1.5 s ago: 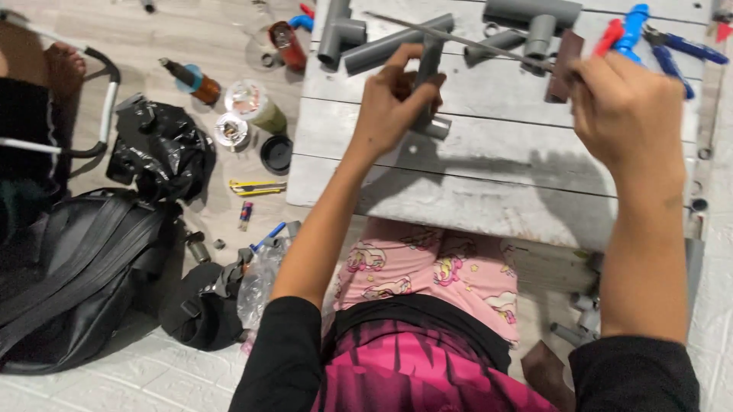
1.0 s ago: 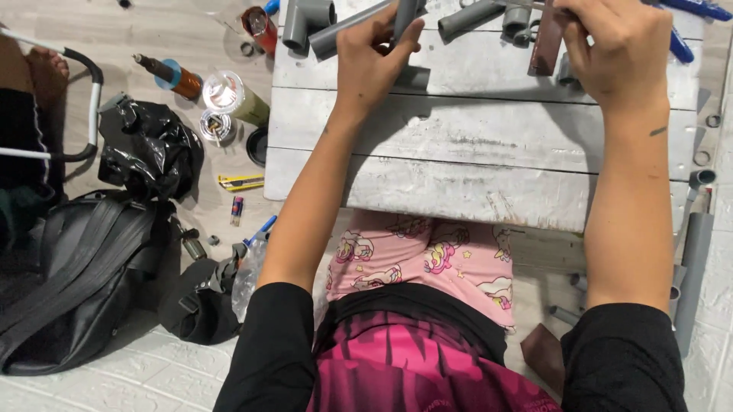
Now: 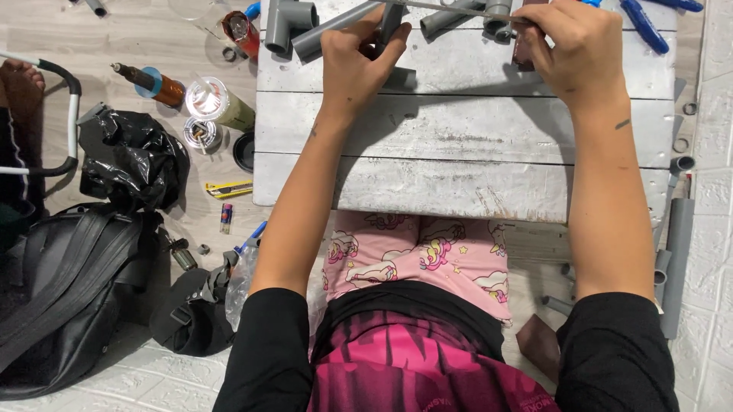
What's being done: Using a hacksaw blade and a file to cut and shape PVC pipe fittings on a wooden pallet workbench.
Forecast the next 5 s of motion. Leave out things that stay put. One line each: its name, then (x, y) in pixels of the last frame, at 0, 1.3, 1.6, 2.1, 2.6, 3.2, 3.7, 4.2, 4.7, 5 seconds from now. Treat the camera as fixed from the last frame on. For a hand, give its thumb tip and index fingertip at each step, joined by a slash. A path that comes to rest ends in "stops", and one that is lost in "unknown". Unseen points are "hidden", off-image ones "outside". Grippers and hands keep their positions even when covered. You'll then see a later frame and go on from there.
hacksaw blade: (452, 9) (425, 13) (393, 19) (532, 13) (443, 157) (432, 153) (427, 116) (433, 162) (429, 134) (428, 123)
gray PVC tee with short inserted pipe: (386, 41) (403, 45) (425, 57) (353, 44) (392, 145) (395, 145) (395, 146) (398, 146) (403, 143) (406, 143)
left hand: (405, 32)/(402, 9) (418, 44)/(417, 19) (439, 61)/(439, 35) (372, 41)/(368, 20) (400, 148)/(394, 134) (412, 153)/(410, 133) (416, 150)/(410, 135) (418, 151)/(407, 129) stops
right hand: (524, 24)/(517, 18) (525, 22)/(514, 11) (487, 41)/(478, 25) (556, 43)/(547, 33) (457, 248)/(457, 241) (440, 242)/(448, 252) (431, 194)/(442, 204) (439, 245)/(450, 255) (432, 216)/(442, 225) (433, 208)/(443, 219)

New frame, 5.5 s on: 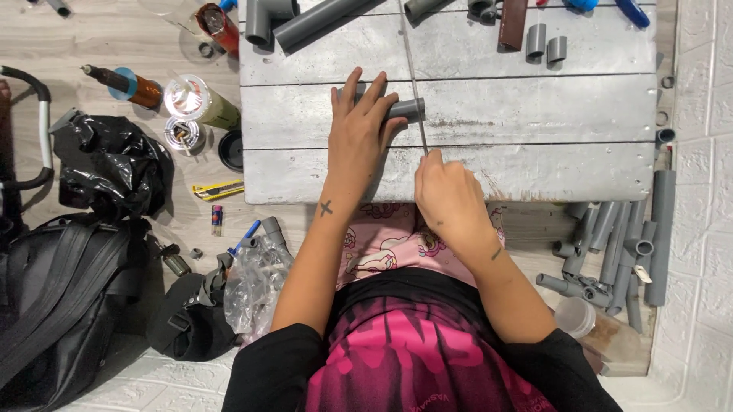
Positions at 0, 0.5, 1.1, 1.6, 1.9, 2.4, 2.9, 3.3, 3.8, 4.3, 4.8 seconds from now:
hacksaw blade: (412, 74) (439, 142) (698, 84) (671, 84) (682, 102) (652, 137) (686, 94) (478, 18) (446, 36) (459, 16) (460, 16)
gray PVC tee with short inserted pipe: (396, 110) (399, 118) (369, 131) (369, 131) (369, 131) (369, 131) (369, 131) (386, 166) (389, 66) (370, 41) (356, 41)
white wooden plank table: (447, 61) (447, 61) (447, 61) (435, 73) (437, 88) (430, 118) (437, 120) stops
left hand: (407, 120)/(397, 98) (412, 126)/(399, 103) (274, 137)/(271, 119) (263, 173)/(244, 149) (266, 191)/(249, 168) (272, 219)/(250, 198) (345, 202)/(325, 163) (385, 174)/(377, 146) (403, 65)/(391, 41) (389, 53)/(386, 58) (373, 42)/(370, 35)
right hand: (424, 168)/(435, 176) (466, 220)/(474, 238) (646, 169)/(628, 181) (634, 188)/(628, 168) (645, 208)/(641, 182) (645, 234)/(635, 216) (657, 207)/(639, 206) (580, 98)/(575, 93) (555, 18)/(551, 21) (562, 18)/(559, 15) (563, 21)/(562, 18)

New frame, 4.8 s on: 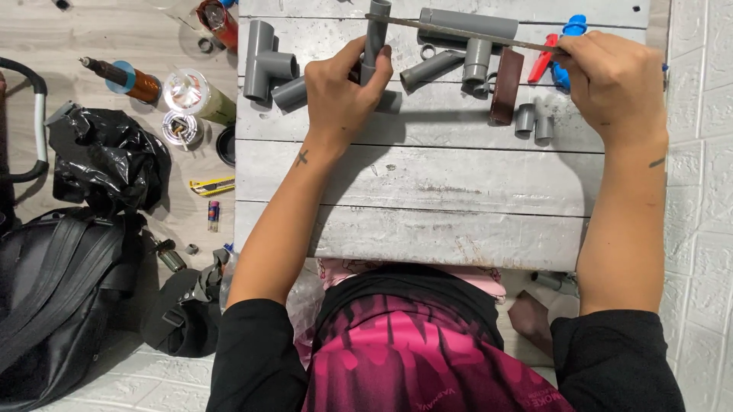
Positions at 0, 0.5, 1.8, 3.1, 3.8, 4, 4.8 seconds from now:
hacksaw blade: (467, 33) (468, 34) (394, 68) (381, 45) (387, 30) (431, 30) (371, 51)
gray PVC tee with short inserted pipe: (372, 59) (374, 59) (432, 104) (429, 100) (407, 80) (356, 56) (439, 111)
left hand: (384, 54)/(381, 47) (385, 54)/(382, 45) (444, 100)/(439, 87) (431, 100)/(428, 75) (412, 80)/(411, 83) (368, 49)/(363, 34) (442, 115)/(433, 90)
right hand: (564, 47)/(563, 44) (564, 45)/(562, 40) (514, 84)/(506, 75) (494, 85)/(490, 78) (501, 79)/(498, 70) (546, 58)/(532, 55) (489, 84)/(482, 85)

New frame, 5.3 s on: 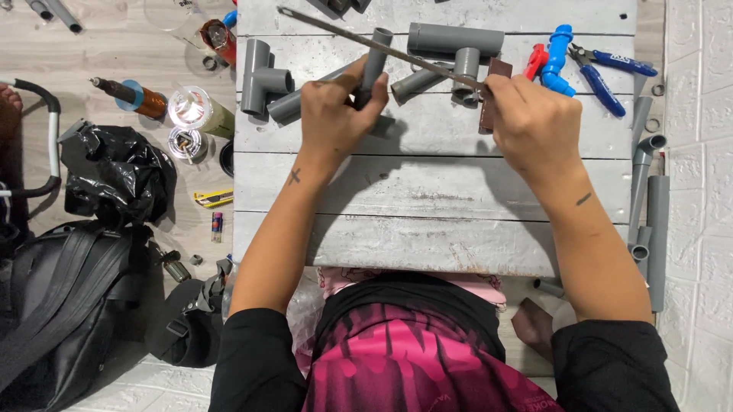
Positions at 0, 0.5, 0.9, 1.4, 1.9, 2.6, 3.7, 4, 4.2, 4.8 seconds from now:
hacksaw blade: (383, 48) (399, 50) (398, 48) (389, 51) (406, 48) (378, 53) (420, 49) (397, 56) (396, 53) (405, 59)
gray PVC tee with short inserted pipe: (369, 85) (357, 78) (356, 78) (387, 90) (360, 78) (394, 92) (344, 73) (368, 85) (369, 82) (382, 84)
left hand: (385, 78)/(378, 55) (366, 74)/(362, 59) (368, 73)/(362, 64) (392, 88)/(393, 73) (374, 79)/(375, 68) (399, 91)/(397, 72) (354, 68)/(349, 46) (378, 81)/(376, 58) (379, 81)/(376, 54) (400, 87)/(393, 83)
right hand: (498, 86)/(494, 80) (494, 81)/(498, 72) (494, 80)/(495, 73) (496, 77)/(490, 72) (510, 70)/(501, 70) (493, 79)/(490, 74) (531, 65)/(521, 63) (510, 71)/(503, 71) (507, 70)/(502, 69) (515, 62)/(514, 68)

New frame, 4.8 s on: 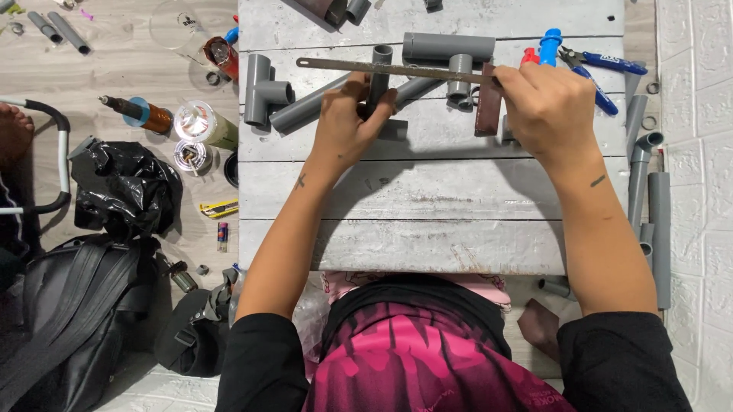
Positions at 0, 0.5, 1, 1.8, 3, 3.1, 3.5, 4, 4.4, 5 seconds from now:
hacksaw blade: (399, 70) (405, 75) (401, 98) (407, 77) (406, 74) (405, 74) (399, 72) (364, 86) (372, 92) (385, 74)
gray PVC tee with short inserted pipe: (377, 94) (381, 98) (393, 108) (383, 101) (385, 99) (384, 99) (380, 96) (421, 114) (409, 105) (395, 101)
left hand: (394, 96)/(388, 93) (396, 102)/(399, 95) (409, 111)/(409, 102) (398, 109)/(402, 95) (402, 101)/(397, 97) (401, 101)/(397, 95) (398, 100)/(398, 88) (434, 121)/(430, 107) (424, 110)/(421, 102) (409, 106)/(409, 94)
right hand: (505, 70)/(504, 75) (510, 65)/(511, 73) (512, 75)/(505, 85) (514, 68)/(510, 77) (512, 70)/(510, 79) (508, 68)/(508, 78) (501, 73)/(500, 77) (485, 88)/(474, 84) (486, 88)/(482, 88) (488, 82)/(485, 78)

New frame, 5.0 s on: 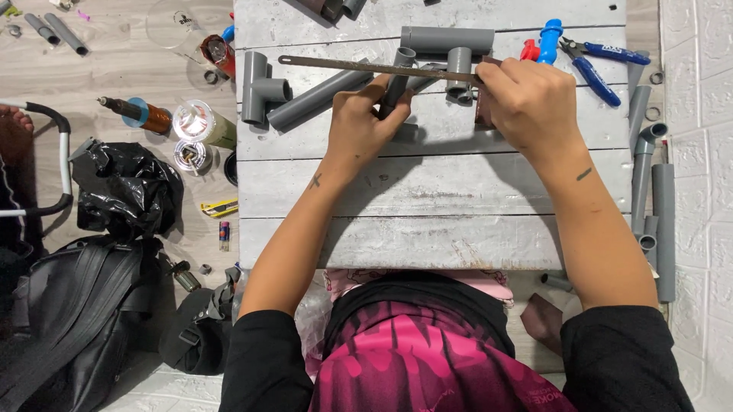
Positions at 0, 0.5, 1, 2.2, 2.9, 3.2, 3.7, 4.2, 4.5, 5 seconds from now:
hacksaw blade: (383, 69) (382, 70) (387, 63) (411, 55) (414, 51) (422, 51) (418, 51) (393, 60) stops
gray PVC tee with short inserted pipe: (393, 96) (392, 97) (382, 90) (365, 81) (358, 77) (356, 77) (348, 75) (373, 88) stops
left hand: (407, 100)/(408, 88) (407, 103)/(408, 91) (397, 93)/(395, 79) (380, 86)/(380, 65) (371, 79)/(376, 68) (367, 81)/(374, 69) (365, 79)/(370, 62) (384, 87)/(383, 76) (386, 89)/(382, 81) (388, 91)/(383, 91)
right hand: (489, 75)/(486, 70) (488, 71)/(485, 72) (495, 67)/(492, 68) (512, 54)/(513, 58) (517, 53)/(516, 53) (531, 49)/(527, 53) (524, 52)/(518, 55) (502, 53)/(504, 56) (500, 61)/(497, 61) (491, 70)/(491, 64)

